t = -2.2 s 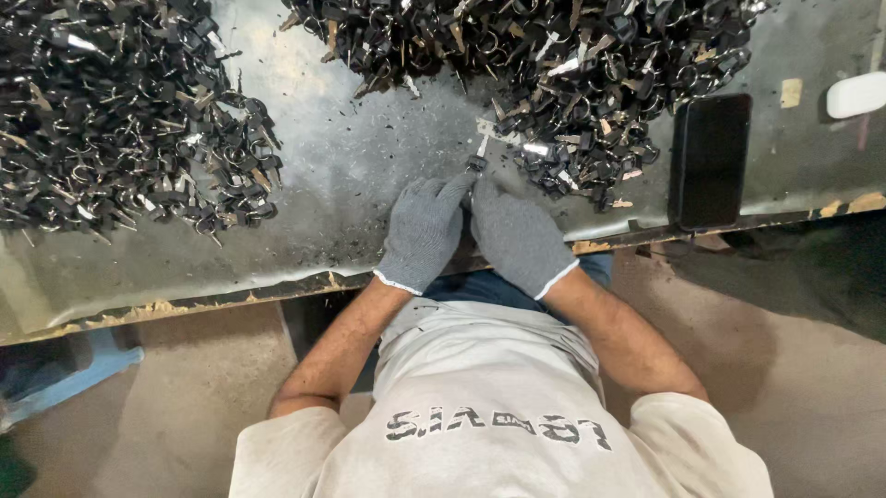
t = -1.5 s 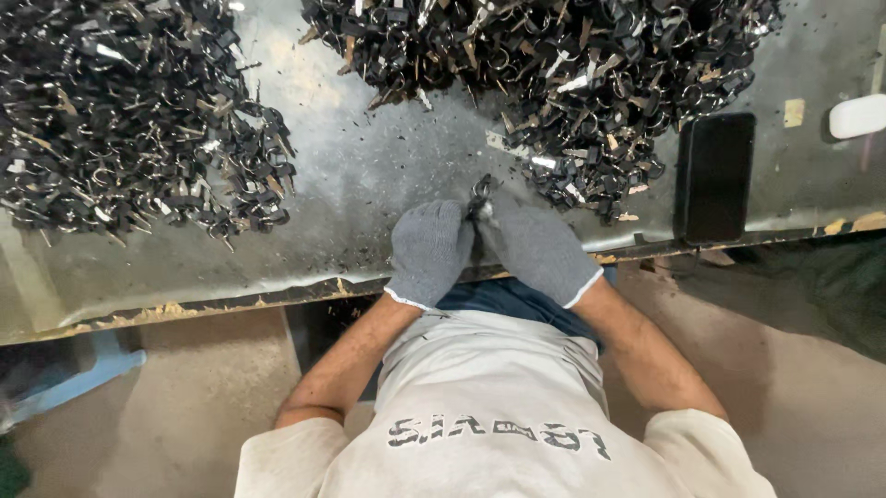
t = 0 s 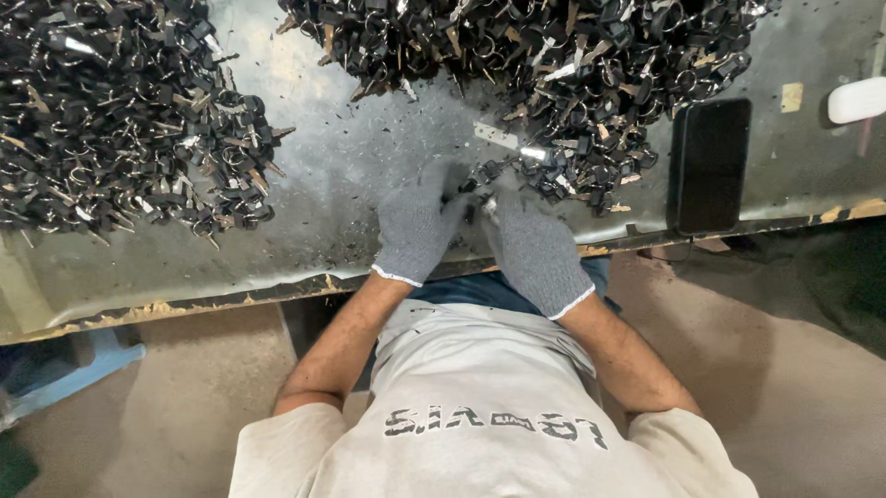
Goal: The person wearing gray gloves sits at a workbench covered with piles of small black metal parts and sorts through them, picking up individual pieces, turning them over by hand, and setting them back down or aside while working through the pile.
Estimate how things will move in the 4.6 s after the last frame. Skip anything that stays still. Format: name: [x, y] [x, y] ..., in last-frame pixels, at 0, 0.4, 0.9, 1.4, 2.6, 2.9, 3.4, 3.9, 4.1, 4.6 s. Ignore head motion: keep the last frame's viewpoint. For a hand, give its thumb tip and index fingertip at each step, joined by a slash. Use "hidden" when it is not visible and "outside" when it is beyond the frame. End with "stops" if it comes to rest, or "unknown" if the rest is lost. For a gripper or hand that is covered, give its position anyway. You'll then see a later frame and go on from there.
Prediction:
black-headed keys on a ring: [479, 178] [481, 174] [483, 169] [483, 166] [477, 179] [461, 176] [480, 180] [464, 171] [463, 173] [473, 188]
small metal trimming blade: [489, 206] hidden hidden hidden [485, 188] [483, 211] [492, 197] [482, 191] [478, 189] hidden
left hand: [460, 205]/[449, 168] [457, 207]/[462, 183] [462, 196]/[463, 184] [456, 200]/[467, 174] [467, 202]/[455, 202] [437, 181]/[441, 146] [461, 196]/[457, 180] [454, 198]/[468, 173] [452, 198]/[454, 162] [460, 208]/[452, 209]
right hand: [490, 220]/[510, 177] [492, 202]/[494, 198] [502, 191]/[510, 179] [488, 211]/[495, 199] [484, 203]/[496, 177] [483, 229]/[490, 191] [492, 216]/[509, 194] [486, 203]/[495, 181] [465, 211]/[482, 191] [498, 209]/[506, 199]

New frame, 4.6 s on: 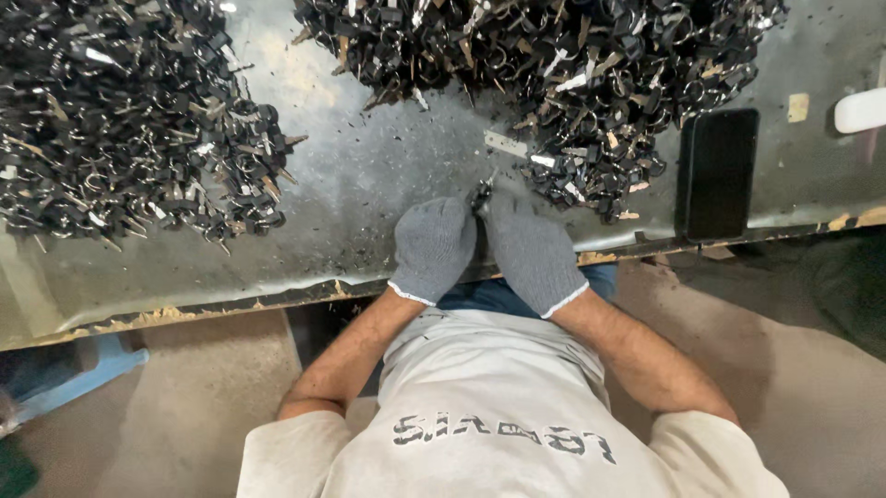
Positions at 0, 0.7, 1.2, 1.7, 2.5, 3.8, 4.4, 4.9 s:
black-headed keys on a ring: hidden hidden [493, 178] [509, 200] [501, 191] [492, 183] stops
left hand: [467, 214]/[459, 215] [504, 196]/[505, 178] [474, 198]/[462, 163] [487, 218]/[510, 191] [489, 213]/[489, 170] [479, 207]/[472, 179] [471, 221]/[479, 194] [470, 214]/[476, 192]
right hand: [505, 216]/[512, 206] [504, 245]/[513, 212] [497, 244]/[516, 215] [509, 235]/[523, 212] [504, 252]/[523, 208] [505, 238]/[515, 194] [508, 217]/[519, 189] [497, 214]/[509, 196]

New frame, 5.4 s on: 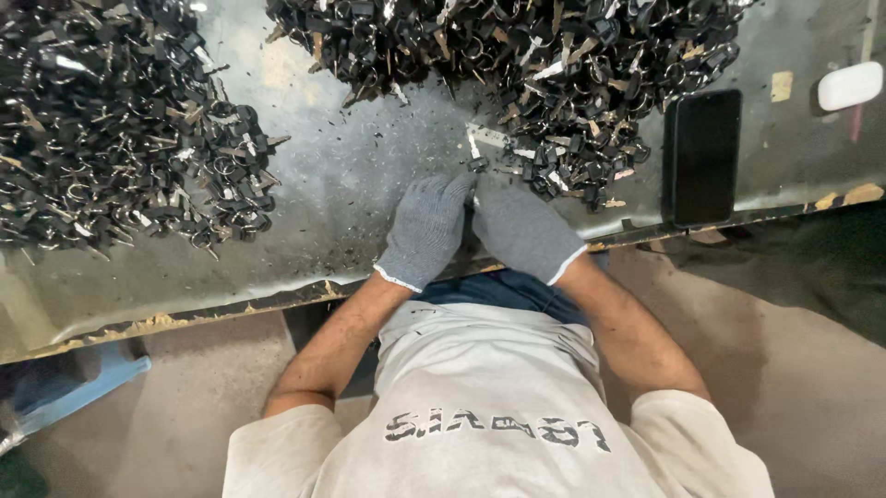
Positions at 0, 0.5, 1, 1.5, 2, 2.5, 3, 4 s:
black-headed keys on a ring: [478, 165] [484, 188] [483, 190] [483, 185] [471, 181] [469, 173] [345, 172] hidden
left hand: [459, 204]/[467, 172] [459, 214]/[449, 207] [464, 223]/[454, 217] [462, 221]/[455, 217] [458, 208]/[452, 198] [458, 202]/[456, 194] [385, 189]/[379, 185] [465, 207]/[466, 189]
right hand: [480, 217]/[490, 195] [495, 222]/[506, 214] [493, 218]/[508, 184] [491, 214]/[507, 199] [479, 214]/[495, 194] [495, 202]/[502, 192] [489, 219]/[511, 179] [486, 217]/[506, 169]

